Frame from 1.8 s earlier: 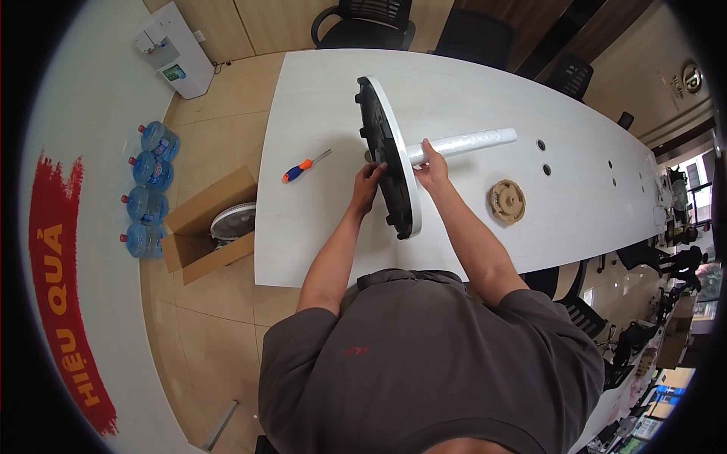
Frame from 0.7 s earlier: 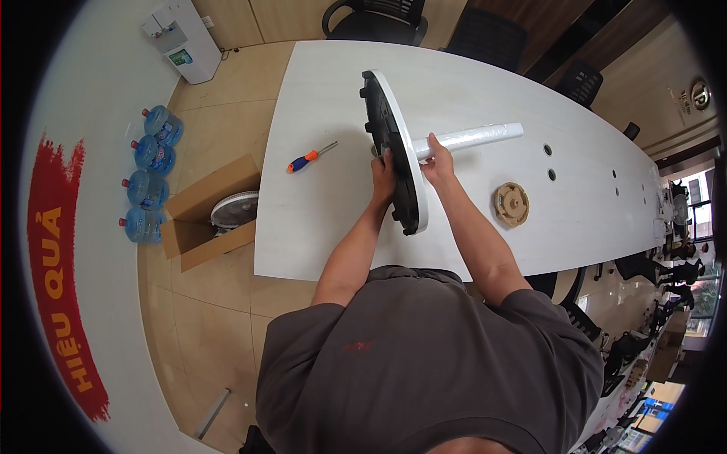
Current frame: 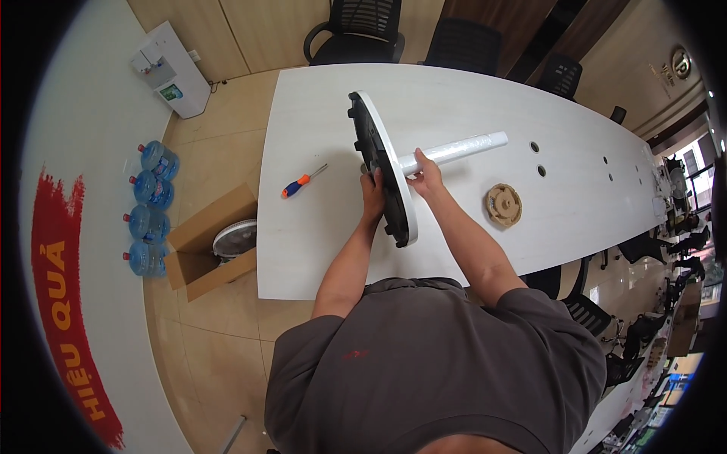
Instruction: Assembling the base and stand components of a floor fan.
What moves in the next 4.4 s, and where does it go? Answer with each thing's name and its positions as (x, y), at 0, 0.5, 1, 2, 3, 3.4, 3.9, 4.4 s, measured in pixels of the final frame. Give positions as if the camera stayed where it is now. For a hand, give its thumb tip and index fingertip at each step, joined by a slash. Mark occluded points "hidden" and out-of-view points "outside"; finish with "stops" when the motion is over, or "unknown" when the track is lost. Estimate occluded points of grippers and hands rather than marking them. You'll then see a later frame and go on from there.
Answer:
white fan base with pole: (403, 166) (404, 160) (409, 162) (385, 191) (401, 212) (409, 206) (413, 200) (407, 209)
left hand: (378, 169)/(381, 172) (373, 156)/(382, 164) (379, 157)/(389, 164) (332, 235)/(333, 241) (346, 257)/(340, 258) (352, 254)/(348, 255) (358, 237)/(354, 237) (364, 244)/(361, 243)
right hand: (420, 148)/(418, 152) (418, 145)/(416, 149) (422, 146)/(421, 152) (385, 168)/(408, 163) (394, 210)/(416, 198) (426, 215)/(452, 185) (449, 201)/(451, 174) (458, 183)/(457, 172)

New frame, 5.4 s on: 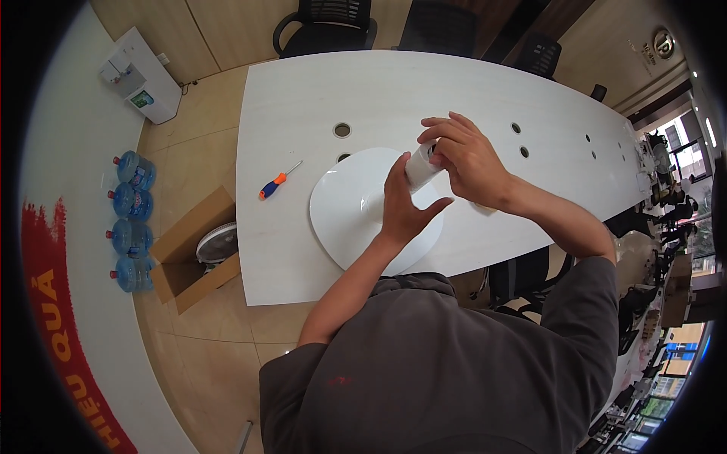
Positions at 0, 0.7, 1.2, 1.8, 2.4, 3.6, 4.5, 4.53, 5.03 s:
left hand: (437, 195)/(406, 160) (435, 180)/(411, 154) (362, 229)/(362, 233) (336, 279)/(334, 278) (321, 365)/(322, 366) (330, 366)/(331, 366) (296, 370)/(299, 370) (293, 366)/(295, 365) (217, 348)/(231, 327)
right hand: (441, 157)/(442, 158) (514, 119)/(509, 97) (499, 211)/(491, 214) (441, 215)/(443, 212) (458, 246)/(459, 249) (471, 229)/(470, 227) (395, 306)/(397, 304) (387, 306)/(389, 303) (249, 312)/(244, 292)

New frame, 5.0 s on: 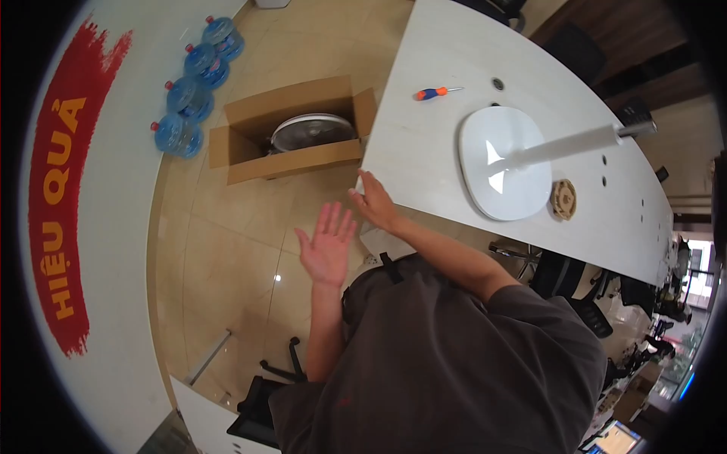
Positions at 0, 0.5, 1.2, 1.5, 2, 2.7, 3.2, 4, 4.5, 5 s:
white fan base with pole: (516, 160) (516, 160) (516, 160) (516, 160) (516, 160) (516, 160) (516, 160) (517, 171) (330, 205) (231, 262)
left hand: (300, 227)/(331, 208) (275, 271)/(280, 273) (225, 229)/(229, 237) (231, 251)/(235, 257) (227, 215)/(231, 224) (227, 210)/(230, 215) (234, 197)/(235, 203) (261, 300)/(265, 304) (267, 280)/(270, 276) (269, 330)/(271, 330)
right hand: (351, 202)/(354, 179) (336, 218)/(337, 211) (345, 205)/(348, 208) (356, 214)/(359, 219) (359, 204)/(362, 209) (360, 201)/(362, 206) (520, 184)/(539, 191) (590, 131)/(600, 139) (357, 126)/(387, 114) (221, 242)/(222, 229)

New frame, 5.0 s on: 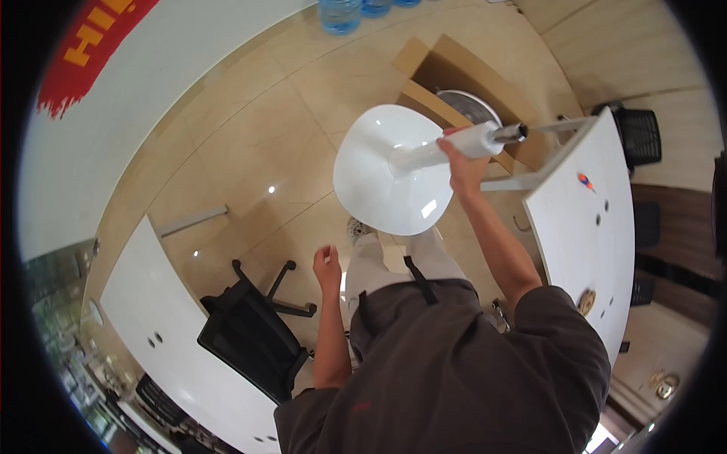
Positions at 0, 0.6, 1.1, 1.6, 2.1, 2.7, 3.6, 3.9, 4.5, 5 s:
white fan base with pole: (402, 161) (381, 165) (385, 152) (392, 156) stops
left hand: (334, 249)/(331, 249) (378, 353)/(379, 357) (366, 343)/(366, 347) (372, 322)/(373, 324) (316, 288)/(316, 288) (334, 215)/(333, 214) (387, 247)/(383, 248) (426, 185)/(424, 184) (404, 219)/(400, 222) (428, 188)/(425, 191)
right hand: (441, 141)/(454, 133) (379, 166)/(383, 156) (389, 154)/(393, 145) (416, 160)/(416, 154) (467, 229)/(468, 228) (474, 299)/(472, 297) (503, 278)/(497, 278) (528, 251)/(523, 248) (538, 214)/(536, 209) (496, 158)/(495, 153)

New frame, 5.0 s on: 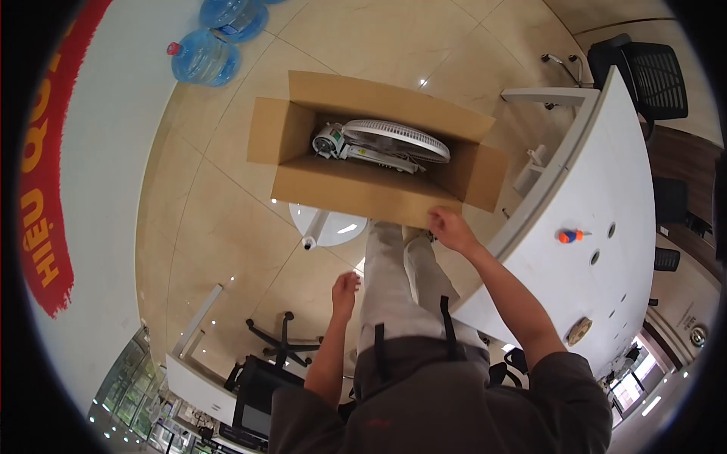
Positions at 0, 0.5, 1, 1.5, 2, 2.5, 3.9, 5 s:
clear plastic fan blade: hidden (375, 141) (387, 160) (524, 201) (622, 272) (600, 202) (610, 181) (610, 181)
left hand: (353, 277)/(355, 276) (346, 339)/(350, 340) (343, 299)/(346, 298) (398, 225)/(393, 202) (472, 253)/(467, 262) (358, 266)/(354, 261) (342, 261)/(341, 260) (341, 310)/(345, 313)
right hand: (430, 225)/(431, 213) (396, 154)/(388, 139) (410, 185)/(410, 181) (569, 276)/(565, 269) (583, 314)/(584, 308) (578, 240)/(583, 234) outside (448, 264)/(454, 249)

